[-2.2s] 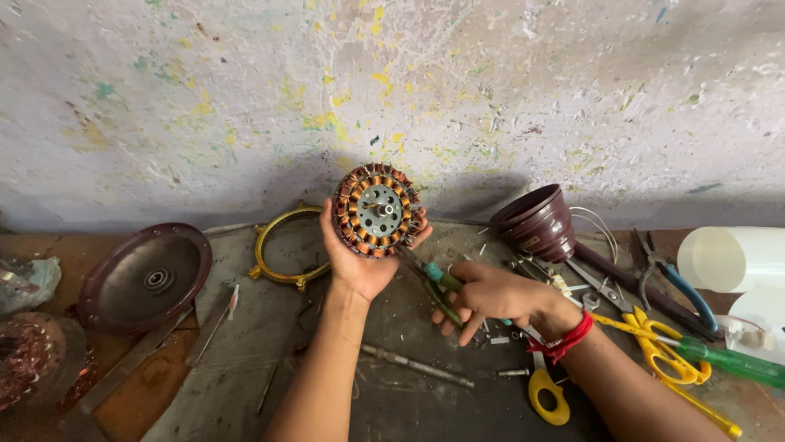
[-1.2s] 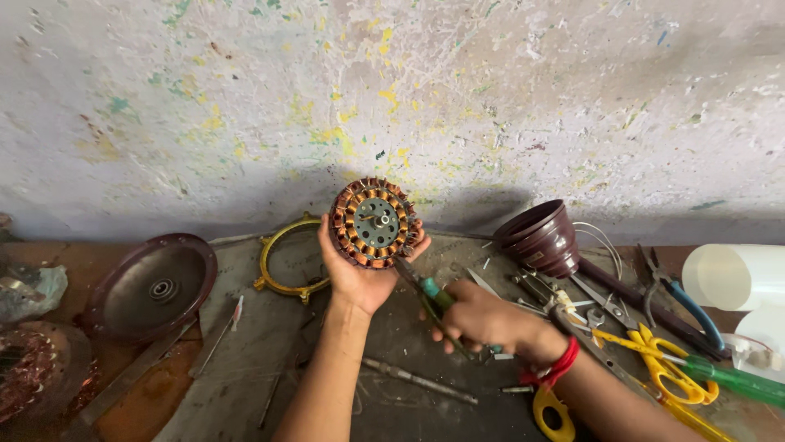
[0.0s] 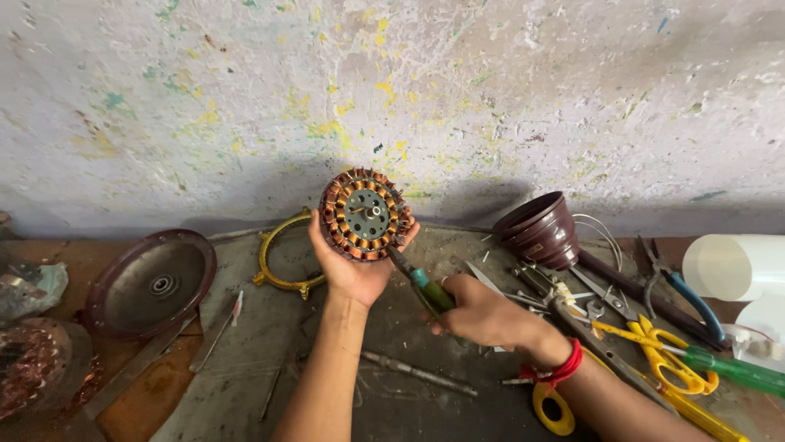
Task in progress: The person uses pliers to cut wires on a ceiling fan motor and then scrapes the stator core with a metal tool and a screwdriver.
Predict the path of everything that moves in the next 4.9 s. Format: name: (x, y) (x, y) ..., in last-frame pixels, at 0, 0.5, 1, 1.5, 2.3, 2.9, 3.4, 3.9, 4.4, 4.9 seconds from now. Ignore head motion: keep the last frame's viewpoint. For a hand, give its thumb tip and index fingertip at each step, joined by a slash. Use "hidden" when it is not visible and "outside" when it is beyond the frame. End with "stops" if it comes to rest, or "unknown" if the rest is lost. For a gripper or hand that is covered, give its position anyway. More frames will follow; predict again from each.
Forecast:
copper-wound fan stator: (364, 215) (361, 215) (349, 214) (368, 217) (354, 216) (348, 215) (356, 219) (367, 219) (368, 217) (373, 216)
left hand: (312, 212)/(368, 187) (308, 213)/(363, 185) (291, 216)/(350, 180) (315, 211)/(369, 187) (303, 214)/(352, 181) (289, 219)/(351, 181) (297, 215)/(371, 186) (312, 215)/(381, 190) (312, 216)/(377, 188) (318, 213)/(384, 191)
right hand: (440, 319)/(433, 318) (399, 320)/(445, 329) (446, 308)/(445, 301) (452, 318)/(440, 312) (400, 321)/(445, 322) (430, 319)/(414, 315) (438, 333)/(418, 313) (450, 326)/(407, 312) (445, 325)/(410, 308) (449, 322)/(420, 302)

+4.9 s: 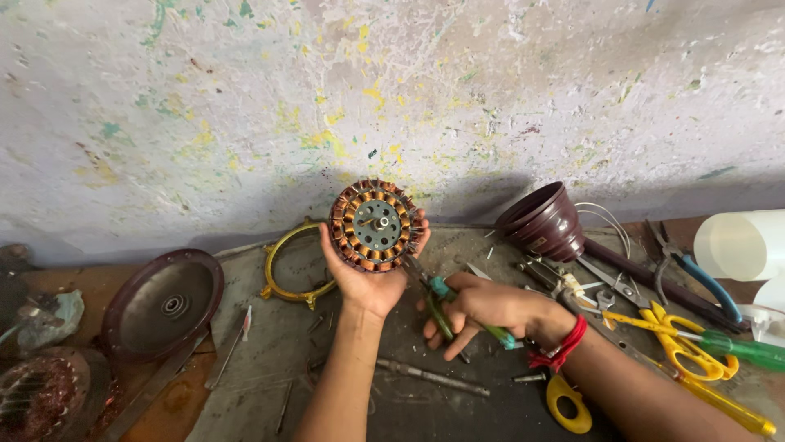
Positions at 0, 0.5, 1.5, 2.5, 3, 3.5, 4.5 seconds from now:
copper-wound fan stator: (374, 225) (367, 226) (369, 217) (358, 220) (359, 222) (362, 222) (369, 225)
green-handled cutting pliers: (438, 295) (437, 294) (445, 267) (434, 274) (428, 288) (430, 288) (433, 292)
large yellow-handled scissors: (545, 344) (545, 344) (545, 344) (511, 368) stops
left hand: (319, 226)/(384, 198) (310, 229)/(380, 196) (314, 225)/(383, 196) (305, 225)/(353, 196) (310, 226)/(352, 199) (314, 223)/(357, 197) (320, 217)/(380, 197)
right hand: (458, 326)/(427, 307) (465, 323)/(415, 315) (464, 283)/(450, 250) (461, 315)/(432, 282) (461, 325)/(427, 280) (463, 323)/(427, 284) (465, 322)/(446, 297)

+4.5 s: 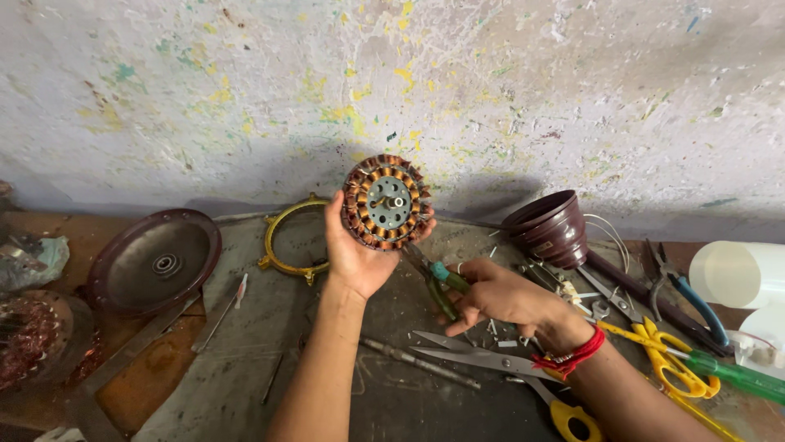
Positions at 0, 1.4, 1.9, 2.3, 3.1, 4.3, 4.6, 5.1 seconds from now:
green-handled cutting pliers: (439, 279) (433, 273) (433, 273) (437, 275) (438, 271) (443, 266) (451, 263) (447, 276)
left hand: (337, 188)/(399, 175) (322, 187)/(383, 167) (325, 191)/(378, 168) (323, 191)/(375, 167) (322, 194)/(373, 170) (316, 190)/(385, 172) (325, 193)/(386, 171) (341, 198)/(394, 180)
right hand: (469, 312)/(450, 286) (451, 302)/(444, 308) (418, 326)/(448, 321) (449, 305)/(450, 302) (459, 301)/(457, 306) (471, 297)/(465, 293) (477, 296)/(443, 286) (461, 299)/(456, 305)

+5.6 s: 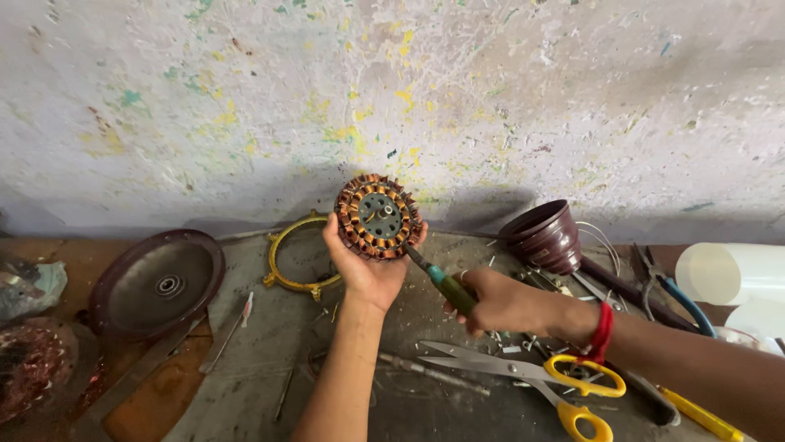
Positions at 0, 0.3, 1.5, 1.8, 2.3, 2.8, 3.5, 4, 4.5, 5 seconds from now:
copper-wound fan stator: (377, 217) (383, 218) (385, 218) (397, 223) (411, 223) (373, 212) (361, 214) (387, 221) (396, 223) (397, 224)
green-handled cutting pliers: (442, 280) (445, 281) (448, 279) (451, 289) (452, 287) (442, 277) (443, 286) (464, 262) (466, 265) (474, 264)
left hand: (330, 214)/(377, 190) (341, 215)/(379, 190) (336, 215)/(390, 189) (353, 214)/(399, 195) (378, 223)/(416, 201) (321, 219)/(368, 184) (309, 221)/(352, 188) (341, 222)/(383, 197) (343, 223)/(389, 201) (351, 223)/(385, 200)
right hand: (467, 322)/(450, 310) (460, 306)/(458, 317) (470, 312)/(471, 317) (474, 312)/(466, 321) (455, 305)/(460, 323) (445, 294)/(457, 289) (456, 311)/(436, 301) (461, 286)/(446, 262) stops

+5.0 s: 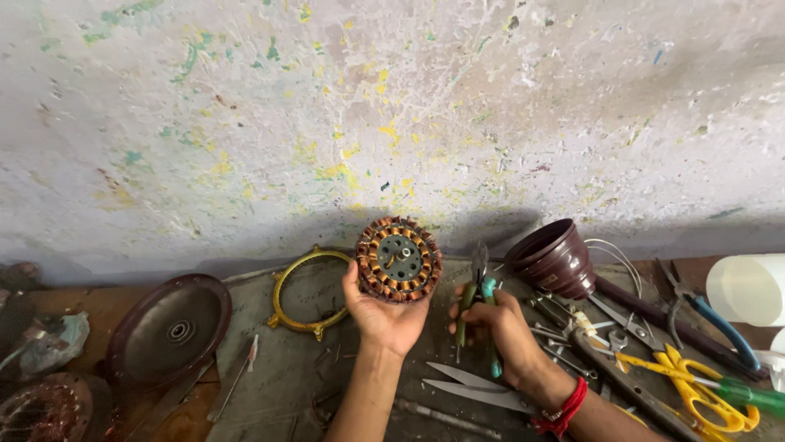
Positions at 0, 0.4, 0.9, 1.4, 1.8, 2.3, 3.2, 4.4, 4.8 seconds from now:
copper-wound fan stator: (397, 259) (400, 259) (403, 258) (393, 247) (390, 248) (368, 249) (390, 252) (406, 257) (409, 259)
green-handled cutting pliers: (481, 296) (474, 299) (474, 305) (473, 297) (473, 298) (451, 310) (431, 337) (466, 288) (466, 291)
left hand: (350, 261)/(385, 235) (351, 258)/(402, 234) (360, 265)/(392, 238) (352, 263)/(380, 231) (347, 258)/(392, 233) (319, 260)/(375, 228) (345, 258)/(396, 232) (360, 257)/(415, 245) (365, 256)/(419, 247)
right hand: (469, 314)/(457, 294) (461, 318)/(450, 298) (466, 324)/(451, 299) (471, 333)/(452, 291) (471, 338)/(453, 290) (465, 357)/(432, 316) (446, 380)/(425, 356) (465, 316)/(451, 301) (465, 319)/(449, 305)

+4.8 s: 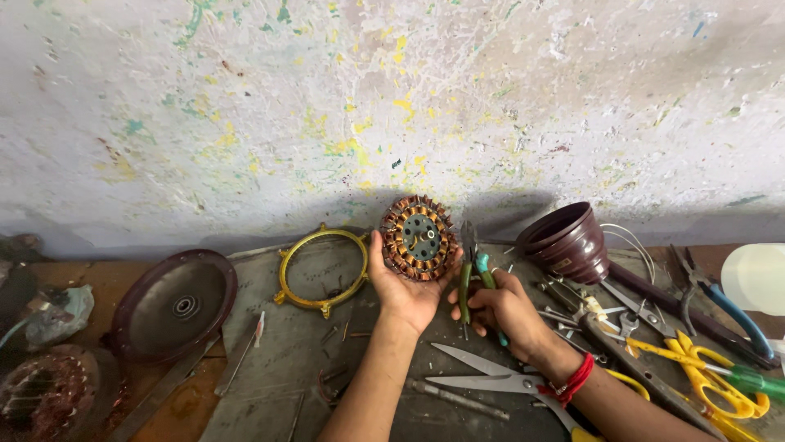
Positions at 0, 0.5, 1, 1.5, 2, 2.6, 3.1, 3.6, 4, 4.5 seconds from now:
copper-wound fan stator: (417, 238) (416, 239) (417, 237) (416, 235) (416, 233) (419, 235) (418, 236) (415, 236) (394, 232) (392, 229)
green-handled cutting pliers: (475, 271) (474, 273) (473, 273) (474, 270) (473, 269) (474, 273) (474, 275) (473, 272) (470, 272) (453, 286)
left hand: (372, 235)/(427, 227) (371, 236)/(423, 227) (371, 230)/(420, 218) (369, 231)/(424, 223) (369, 228)/(421, 221) (374, 229)/(430, 225) (374, 231)/(427, 226) (373, 234)/(421, 224) (346, 240)/(390, 213) (344, 238)/(394, 210)
right hand: (474, 300)/(457, 286) (474, 301)/(461, 287) (471, 297)/(456, 283) (473, 297)/(462, 285) (472, 292)/(461, 281) (471, 300)/(459, 289) (471, 298)/(460, 288) (472, 303)/(460, 283) (468, 320)/(456, 276) (460, 326)/(451, 277)

